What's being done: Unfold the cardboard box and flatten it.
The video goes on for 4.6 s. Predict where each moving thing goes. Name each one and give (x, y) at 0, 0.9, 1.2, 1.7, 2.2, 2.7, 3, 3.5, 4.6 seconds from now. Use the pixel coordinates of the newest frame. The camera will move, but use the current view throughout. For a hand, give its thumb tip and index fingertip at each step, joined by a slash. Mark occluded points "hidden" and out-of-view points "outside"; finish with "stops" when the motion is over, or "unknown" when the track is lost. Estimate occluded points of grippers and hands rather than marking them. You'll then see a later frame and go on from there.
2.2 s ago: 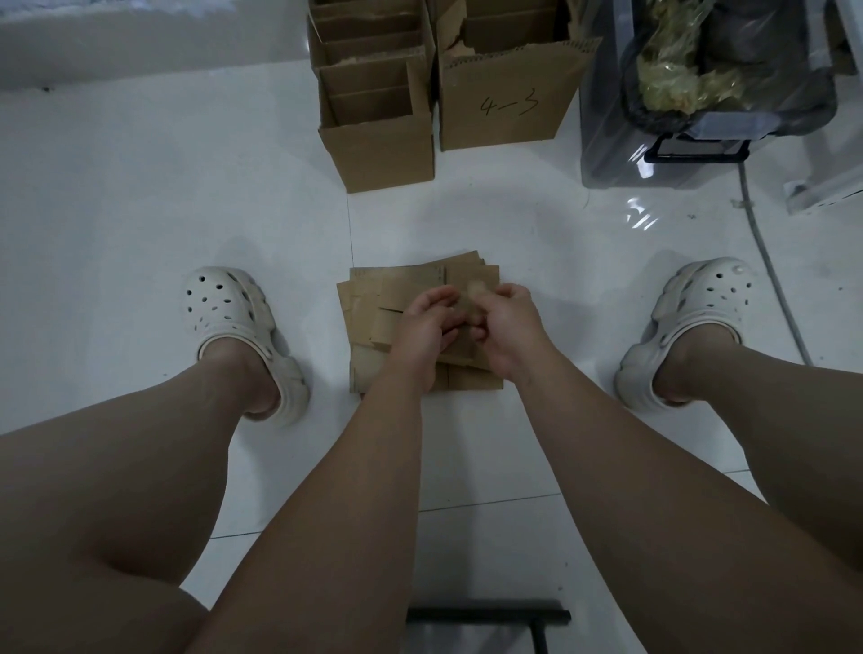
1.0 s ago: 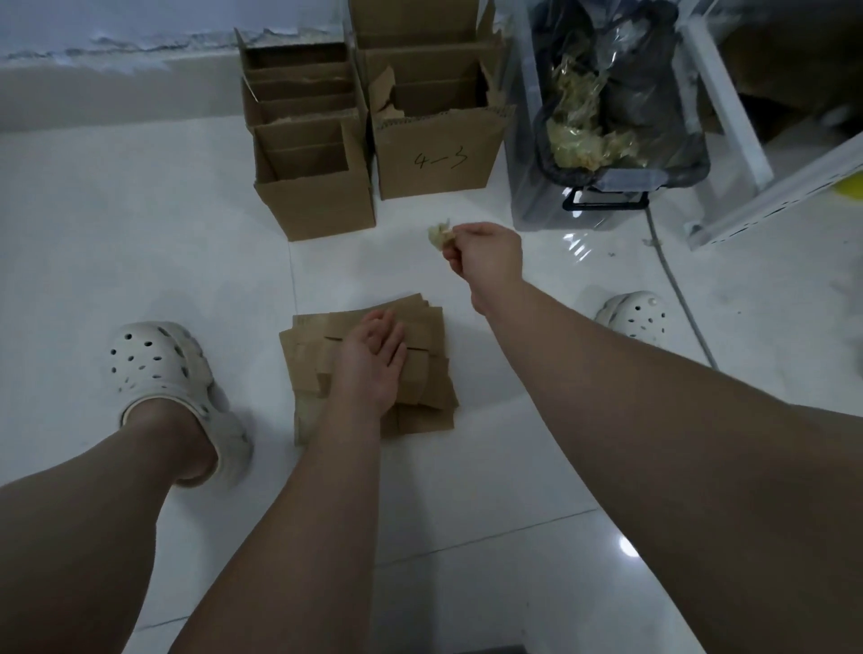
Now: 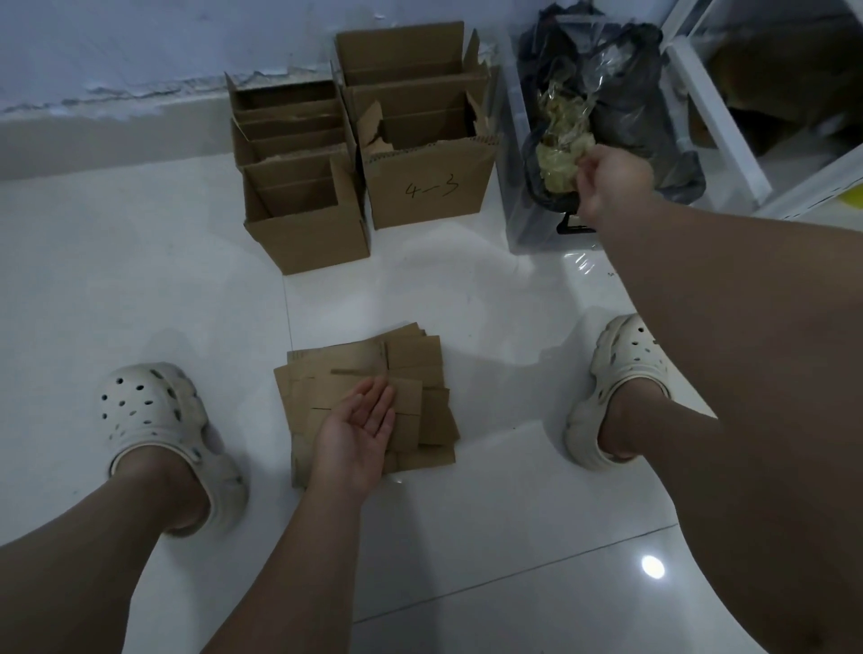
small cardboard box: (367, 410) (370, 399) (356, 405) (364, 408) (364, 405) (363, 386) (385, 356) (365, 338) (373, 378)
left hand: (363, 395)/(375, 378) (379, 378)/(379, 369) (318, 392)/(288, 394) (307, 419)/(308, 394) (357, 410)/(317, 393) (335, 384)/(261, 323) (329, 343)/(319, 313) (323, 320)/(307, 295) (357, 428)/(352, 414)
right hand: (578, 162)/(578, 157) (443, 360)/(442, 339) (429, 407)/(427, 397) (424, 369)/(417, 392) (421, 399)/(411, 403) (376, 365)/(392, 364) (392, 359)/(415, 364) (428, 344)/(412, 299) (411, 368)/(403, 325)

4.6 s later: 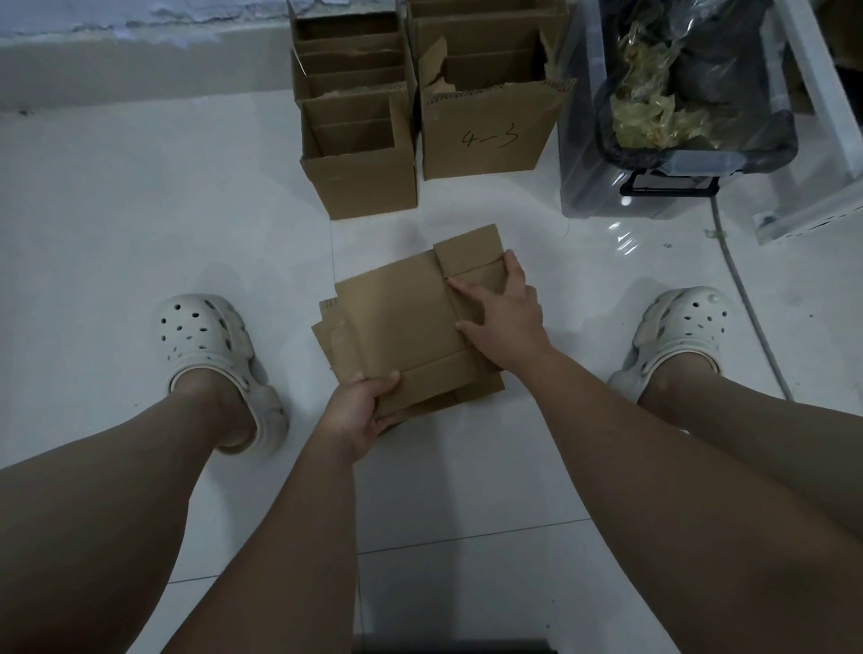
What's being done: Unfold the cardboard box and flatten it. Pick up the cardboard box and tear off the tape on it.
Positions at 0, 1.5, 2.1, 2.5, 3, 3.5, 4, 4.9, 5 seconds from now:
small cardboard box: (421, 324) (415, 322) (401, 317) (397, 317) (421, 351) stops
small cardboard box: (360, 156) (360, 156) (361, 151) (354, 142) (471, 162) (473, 239) (464, 251) (428, 291) (424, 291)
strip of clear packing tape: hidden hidden hidden hidden hidden (544, 210) (461, 237) (428, 290) (425, 291)
left hand: (398, 372)/(394, 359) (402, 380)/(402, 364) (375, 195)/(363, 158) (362, 214)/(361, 183) (391, 198)/(409, 183) (409, 316)/(396, 295) (367, 268)/(417, 320) (386, 273)/(378, 282) (386, 275)/(369, 285)
right hand: (455, 320)/(451, 276) (445, 383)/(442, 368) (439, 321)/(434, 313) (448, 305)/(442, 293) (525, 206)/(491, 243) (554, 254)/(498, 257) (516, 268)/(515, 239) (473, 286)/(485, 270) (469, 285)/(481, 267)

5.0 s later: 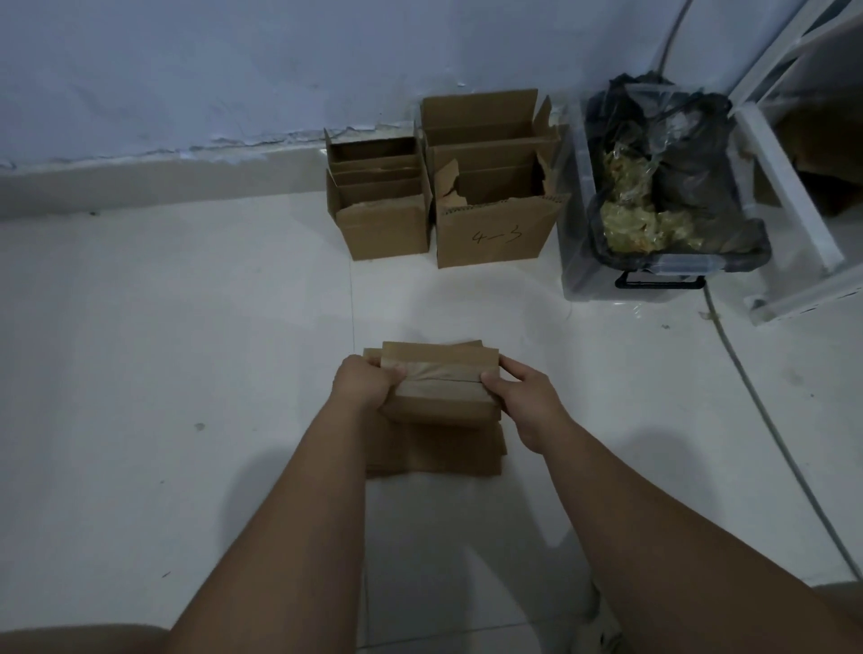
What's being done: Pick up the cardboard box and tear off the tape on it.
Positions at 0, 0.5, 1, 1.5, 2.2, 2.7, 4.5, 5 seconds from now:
strip of clear packing tape: (440, 379) (439, 378) (439, 379) (439, 377) (424, 378) (411, 379) (440, 368) (483, 371)
left hand: (404, 366)/(388, 373) (400, 359)/(381, 377) (401, 362)/(383, 381) (400, 361)/(383, 373) (383, 363)/(400, 377) (368, 366)/(377, 376) (422, 338)/(435, 344) (388, 356)/(402, 344)
right hand: (480, 375)/(491, 356) (478, 374)/(477, 365) (477, 379)/(477, 382) (474, 377)/(480, 381) (436, 414)/(436, 333) (414, 411)/(407, 357) (422, 400)/(443, 341) (445, 359)/(445, 343)

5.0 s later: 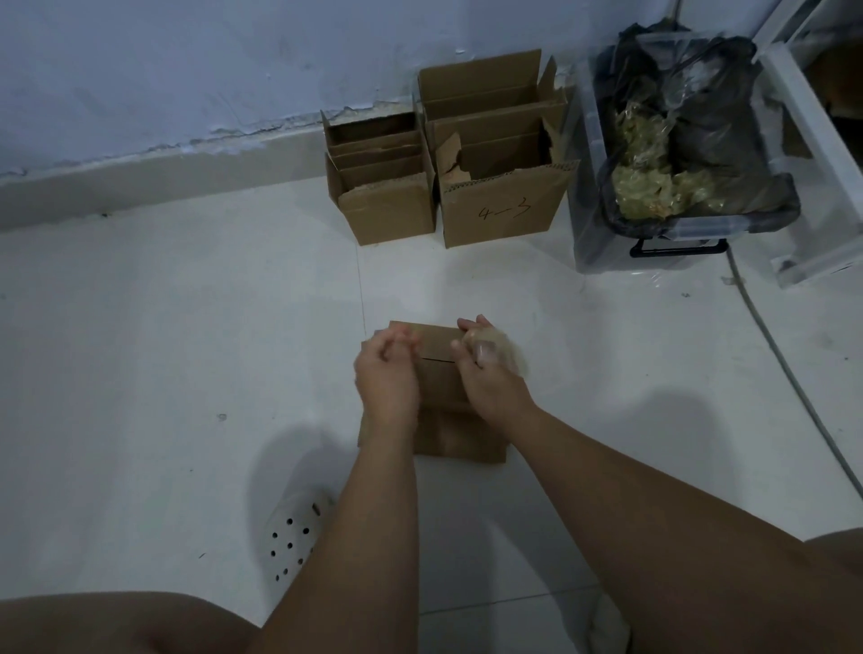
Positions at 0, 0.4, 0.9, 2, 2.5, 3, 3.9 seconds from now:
strip of clear packing tape: (494, 351) (529, 361) (515, 375) (533, 353) (515, 399) hidden hidden
left hand: (396, 339)/(409, 327) (464, 373)/(450, 341) stops
right hand: (454, 340)/(453, 323) (500, 340)/(489, 335) (549, 363)/(524, 367) (535, 326)/(515, 336) (513, 390)/(504, 381) (503, 333)/(507, 383) (550, 394)/(533, 377)

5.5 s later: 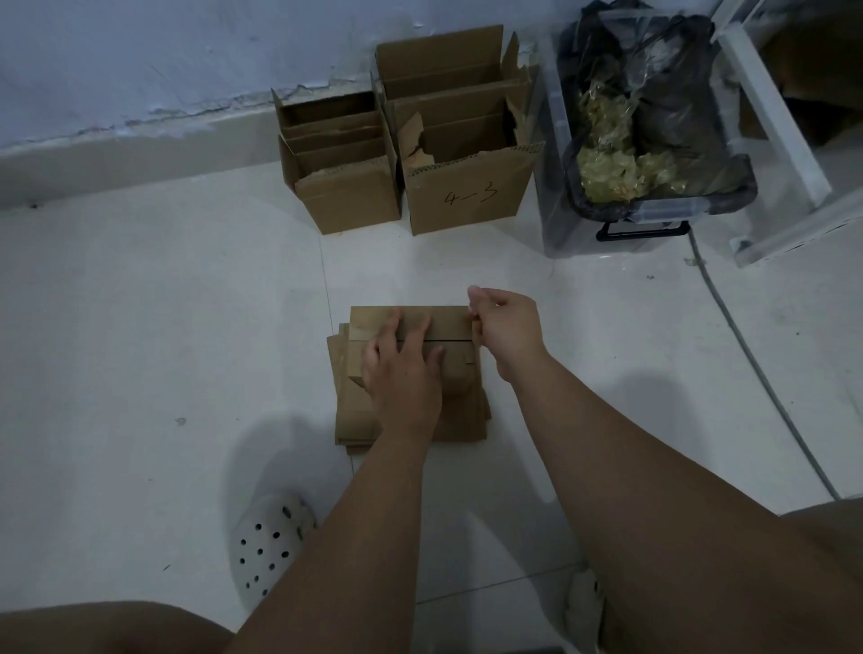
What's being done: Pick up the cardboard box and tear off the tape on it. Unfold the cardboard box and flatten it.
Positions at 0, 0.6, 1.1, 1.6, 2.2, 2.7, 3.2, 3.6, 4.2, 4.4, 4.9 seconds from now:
small cardboard box: (411, 348) (421, 336) (429, 327) (427, 326) (421, 331) (413, 344) (428, 360) (429, 374) (416, 308) (391, 267) (409, 300)
strip of clear packing tape: (476, 313) (508, 218) (602, 187) (642, 159) hidden hidden hidden hidden hidden hidden hidden
left hand: (437, 343)/(421, 317) (443, 337)/(428, 308) (449, 332)/(433, 304) (451, 333)/(434, 305) (452, 332)/(415, 302) (426, 331)/(388, 318) (393, 364)/(383, 326) (415, 375)/(377, 355) (368, 295)/(367, 257) (360, 263)/(370, 241) (354, 318)/(367, 317)
right hand: (472, 288)/(463, 306) (517, 211)/(507, 202) (602, 183)/(622, 177) (630, 174)/(650, 152) (520, 242)/(519, 230) (494, 334)/(480, 324) (446, 339)/(472, 329) (442, 369)/(471, 356) (489, 295)/(483, 250) (463, 310)/(456, 248) (436, 349)/(453, 296)

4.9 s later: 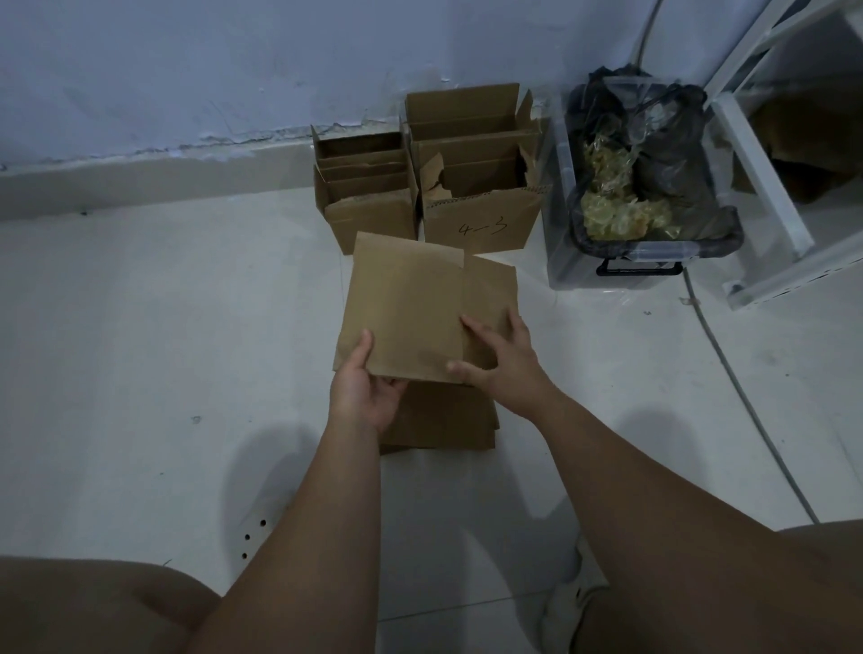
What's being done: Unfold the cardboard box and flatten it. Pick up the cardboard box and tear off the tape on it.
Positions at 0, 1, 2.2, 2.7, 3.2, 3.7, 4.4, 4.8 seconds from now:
small cardboard box: (427, 310) (424, 378) (421, 345) (418, 348) (426, 391) stops
cardboard box marked 4-3: (481, 204) (481, 204) (477, 199) (475, 195) (481, 232) (455, 270) (452, 305) (444, 331)
left hand: (372, 329)/(383, 330) (450, 441)/(447, 403) (444, 374)/(435, 354) (456, 356)/(444, 335) (393, 269)/(423, 281) (362, 288)/(385, 291) (383, 265)/(370, 258) (394, 309)/(381, 303)
right hand: (445, 361)/(463, 316) (483, 407)/(474, 372) (486, 234)/(477, 219) (514, 192)/(501, 194) (578, 235)/(583, 237) (550, 328)/(555, 335) (551, 320)/(516, 345) (486, 300)/(515, 262)

